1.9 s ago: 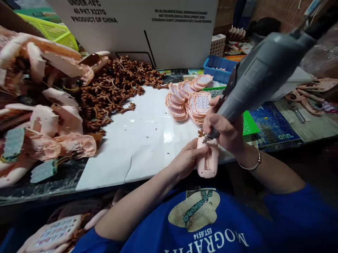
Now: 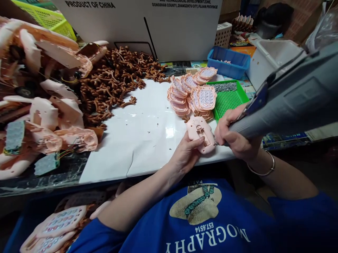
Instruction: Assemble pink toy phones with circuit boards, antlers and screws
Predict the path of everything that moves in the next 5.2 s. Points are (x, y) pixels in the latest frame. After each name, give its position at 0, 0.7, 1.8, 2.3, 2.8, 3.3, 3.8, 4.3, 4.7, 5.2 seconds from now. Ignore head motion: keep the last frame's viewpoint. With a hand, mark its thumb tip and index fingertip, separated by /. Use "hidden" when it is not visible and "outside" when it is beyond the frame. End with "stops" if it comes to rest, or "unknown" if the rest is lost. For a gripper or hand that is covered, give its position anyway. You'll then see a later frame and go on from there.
grey electric screwdriver: (293, 98) (293, 67) (264, 110) (269, 103) (252, 78) stops
pink toy phone with antlers: (201, 135) (201, 134) (200, 136) (200, 136) (186, 150) (182, 152) (171, 158) (164, 196) (170, 191) (179, 193)
left hand: (208, 139)/(203, 126) (208, 138)/(204, 127) (209, 140)/(203, 126) (206, 137)/(202, 129) (183, 158)/(182, 149) (180, 159)/(184, 149) (166, 148)/(175, 160) (173, 200)/(186, 172) (176, 196)/(189, 176) (183, 198)/(185, 193)
right hand: (220, 137)/(219, 122) (242, 96)/(246, 86) (212, 143)/(207, 123) (223, 133)/(223, 109) (207, 157)/(205, 139) (180, 154)/(181, 149) (183, 159)/(174, 140) (177, 189)/(168, 174) (181, 174)/(180, 174) (183, 191)/(180, 189)

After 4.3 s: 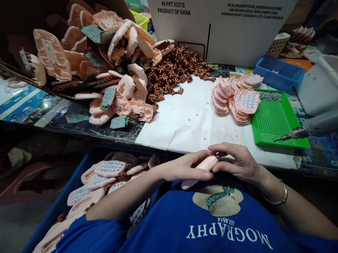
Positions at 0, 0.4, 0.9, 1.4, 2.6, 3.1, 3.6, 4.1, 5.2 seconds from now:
pink toy phone with antlers: (202, 170) (204, 169) (209, 174) (205, 174) hidden hidden hidden hidden hidden
pink phone back shell: (140, 111) (140, 111) (140, 111) (140, 111) (140, 111) (146, 114) (119, 94) (199, 106) (220, 124)
green circuit board with keypad membrane: (119, 122) (119, 122) (119, 122) (119, 122) (119, 122) (139, 124) (163, 126) (196, 128) (208, 133)
left hand: (212, 175)/(218, 159) (212, 173)/(219, 164) (213, 180)/(212, 178) (207, 184)/(211, 172) (116, 186)/(120, 183) (145, 120)/(148, 105) (130, 96)/(113, 67) (205, 106)/(200, 83) (215, 144)/(215, 127)
right hand: (214, 168)/(210, 153) (218, 157)/(216, 158) (215, 173)/(212, 170) (216, 175)/(214, 168) (214, 164)/(208, 161) (210, 163)/(206, 162) (209, 156)/(205, 157) (205, 137)/(206, 126) (229, 145)/(228, 145)

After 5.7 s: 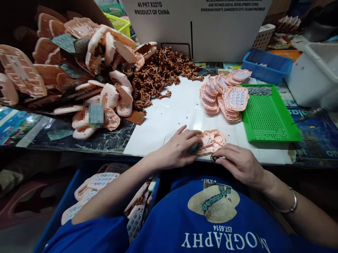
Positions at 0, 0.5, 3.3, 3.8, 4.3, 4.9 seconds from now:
pink phone back shell: (211, 141) (213, 140) hidden hidden (211, 143) (219, 136)
green circuit board with keypad membrane: (194, 148) (202, 146) hidden hidden (241, 134) (222, 131)
left hand: (197, 155)/(202, 146) (206, 152)/(207, 140) unknown
right hand: (218, 158)/(215, 157) (221, 138)/(221, 136) unknown

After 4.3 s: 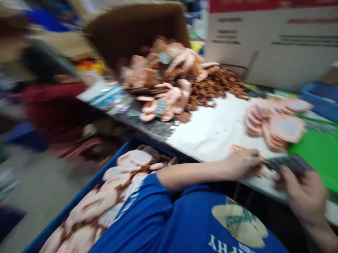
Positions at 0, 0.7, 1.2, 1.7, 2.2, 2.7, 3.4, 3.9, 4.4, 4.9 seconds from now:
pink phone back shell: (248, 160) (261, 157) (260, 160) stops
green circuit board with keypad membrane: (286, 165) (279, 156) (283, 156) (286, 155) (284, 163) (287, 164) (280, 159) (268, 153) (266, 154) (263, 153)
left hand: (263, 170)/(258, 170) (263, 164)/(263, 164) unknown
right hand: (276, 164)/(277, 163) (278, 159)/(285, 166) unknown

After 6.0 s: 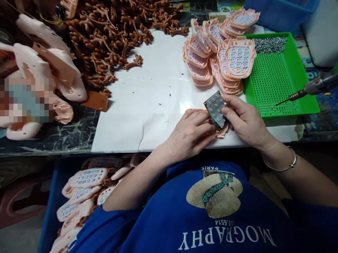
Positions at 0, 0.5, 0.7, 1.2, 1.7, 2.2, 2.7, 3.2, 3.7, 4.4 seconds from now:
pink phone back shell: (212, 125) (212, 125) (212, 126) (212, 126) (201, 126) (199, 129) stops
green circuit board with keypad membrane: (217, 110) (215, 112) (215, 112) (215, 112) (210, 115) (204, 124) (203, 127) (203, 126) (202, 126) (200, 127)
left hand: (217, 137)/(216, 134) (218, 138)/(218, 132) (218, 138)/(219, 131) (218, 138)/(216, 134) (197, 136)/(194, 112) (200, 139)/(190, 105) (200, 139)/(191, 107) (200, 139)/(192, 108) (200, 139)/(191, 107) (200, 141)/(196, 113)
right hand: (222, 110)/(213, 100) (221, 111)/(212, 100) (221, 112)/(212, 100) (222, 111)/(213, 101) (215, 112)/(210, 111) (209, 127)/(201, 115) (208, 135)/(200, 120) (207, 135)/(200, 121) (206, 134)/(200, 120) (205, 135)/(201, 122)

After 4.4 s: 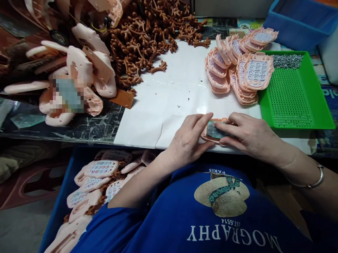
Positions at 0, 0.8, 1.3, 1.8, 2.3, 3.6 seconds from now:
pink phone back shell: (215, 132) (227, 131) (227, 130) (236, 132) (235, 133) (239, 134)
green circuit board with keypad membrane: (217, 130) (225, 128) (225, 128) (234, 130) (233, 131) (238, 133)
left hand: (215, 143)/(216, 117) (215, 137)/(227, 131) (216, 138)/(229, 131) (224, 138)/(236, 133) (223, 139)/(234, 135) (227, 142)/(230, 142)

